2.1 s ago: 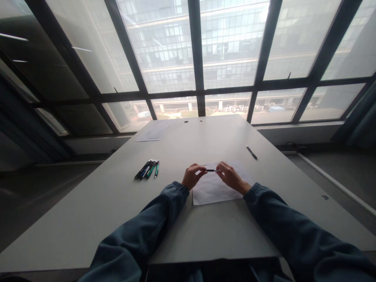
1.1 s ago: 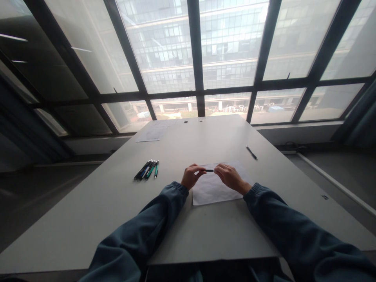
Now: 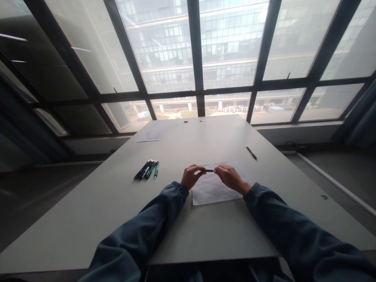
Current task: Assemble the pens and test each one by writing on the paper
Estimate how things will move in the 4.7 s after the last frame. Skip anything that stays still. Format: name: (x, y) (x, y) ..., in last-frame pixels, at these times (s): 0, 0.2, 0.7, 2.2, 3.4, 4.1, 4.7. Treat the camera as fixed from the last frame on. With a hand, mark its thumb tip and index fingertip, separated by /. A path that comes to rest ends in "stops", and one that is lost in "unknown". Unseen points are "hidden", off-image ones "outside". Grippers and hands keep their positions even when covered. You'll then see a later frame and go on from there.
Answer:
left hand: (207, 172)/(206, 170) (207, 173)/(206, 169) (203, 168)/(201, 175) (204, 169)/(201, 177) (206, 172)/(205, 170) (204, 169)/(203, 174) (205, 171)/(205, 170)

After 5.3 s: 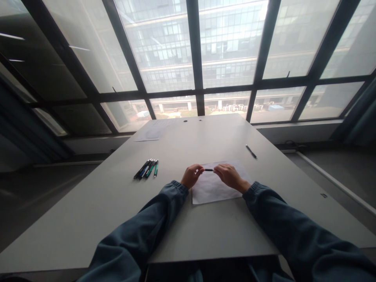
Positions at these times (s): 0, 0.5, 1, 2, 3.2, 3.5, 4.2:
black pen: (211, 170) (212, 170) (212, 169) (216, 166) (230, 169) (231, 168) (228, 160)
left hand: (205, 169)/(203, 172) (205, 170)/(204, 171) (205, 169)/(204, 170) (206, 172)/(205, 176) (203, 170)/(204, 175) (203, 170)/(204, 176) (208, 176)/(210, 175)
right hand: (214, 171)/(215, 173) (214, 171)/(215, 173) (214, 170)/(215, 171) (222, 160)/(219, 163) (234, 155)/(234, 165) (235, 154)/(231, 162) (233, 153)/(223, 158)

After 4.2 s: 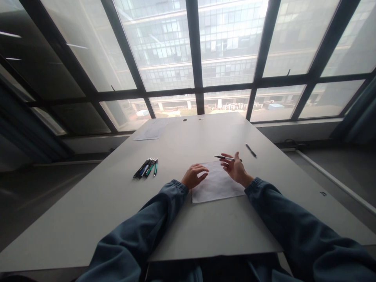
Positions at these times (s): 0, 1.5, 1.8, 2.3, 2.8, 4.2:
black pen: (228, 158) (227, 163) (227, 163) (225, 164) (219, 169) (214, 167)
left hand: (208, 174)/(210, 173) (210, 181)/(213, 174) (210, 181)/(213, 174) (210, 176)/(210, 168) (209, 173)/(208, 171) (205, 168)/(203, 165)
right hand: (233, 151)/(224, 156) (220, 167)/(223, 168) (221, 168)/(223, 169) (221, 162)/(217, 163) (216, 170)/(214, 170) (216, 168)/(216, 170)

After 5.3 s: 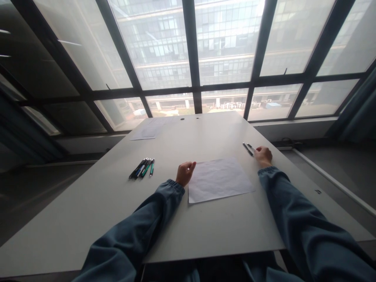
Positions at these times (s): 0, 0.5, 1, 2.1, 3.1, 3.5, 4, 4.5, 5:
green and black pen: (152, 168) (152, 168) (152, 168) (152, 168) (152, 168) (152, 168) (152, 168) (162, 163) (172, 159)
left hand: (195, 163)/(190, 172) (196, 165)/(192, 173) (197, 165)/(193, 173) (197, 164)/(195, 173) (202, 173)/(198, 165) (193, 164)/(194, 162) (172, 159)/(172, 156) (154, 162)/(155, 161) (175, 155)/(172, 146)
right hand: (255, 151)/(256, 151) (255, 151)/(256, 152) (252, 151)/(252, 152) (255, 148)/(255, 150) (215, 176)/(209, 168) (215, 169)/(208, 164) (217, 167)/(212, 163) stops

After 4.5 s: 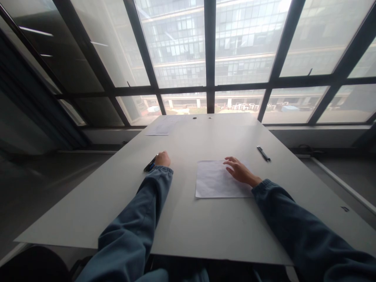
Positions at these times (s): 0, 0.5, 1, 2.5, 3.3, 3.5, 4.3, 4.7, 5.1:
green and black pen: (175, 159) (184, 156) (215, 161) (220, 160) stops
left hand: (166, 157)/(167, 157) (186, 152)/(184, 144) (206, 156)/(201, 155) (206, 160)/(207, 159) (206, 160)/(208, 160) (206, 160)/(207, 160) (206, 160)/(207, 161) stops
right hand: (227, 168)/(223, 165) (226, 166)/(221, 164) (222, 164)/(220, 162) (231, 160)/(231, 160) stops

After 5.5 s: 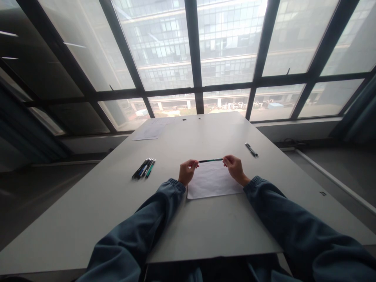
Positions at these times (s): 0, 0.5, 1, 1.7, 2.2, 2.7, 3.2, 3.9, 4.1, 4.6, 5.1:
left hand: (198, 162)/(199, 165) (198, 162)/(199, 165) (198, 162)/(199, 166) (198, 161)/(199, 166) (198, 161)/(199, 166) (198, 161)/(198, 167) (197, 161)/(198, 168) (197, 161)/(197, 169) (197, 161)/(197, 169) stops

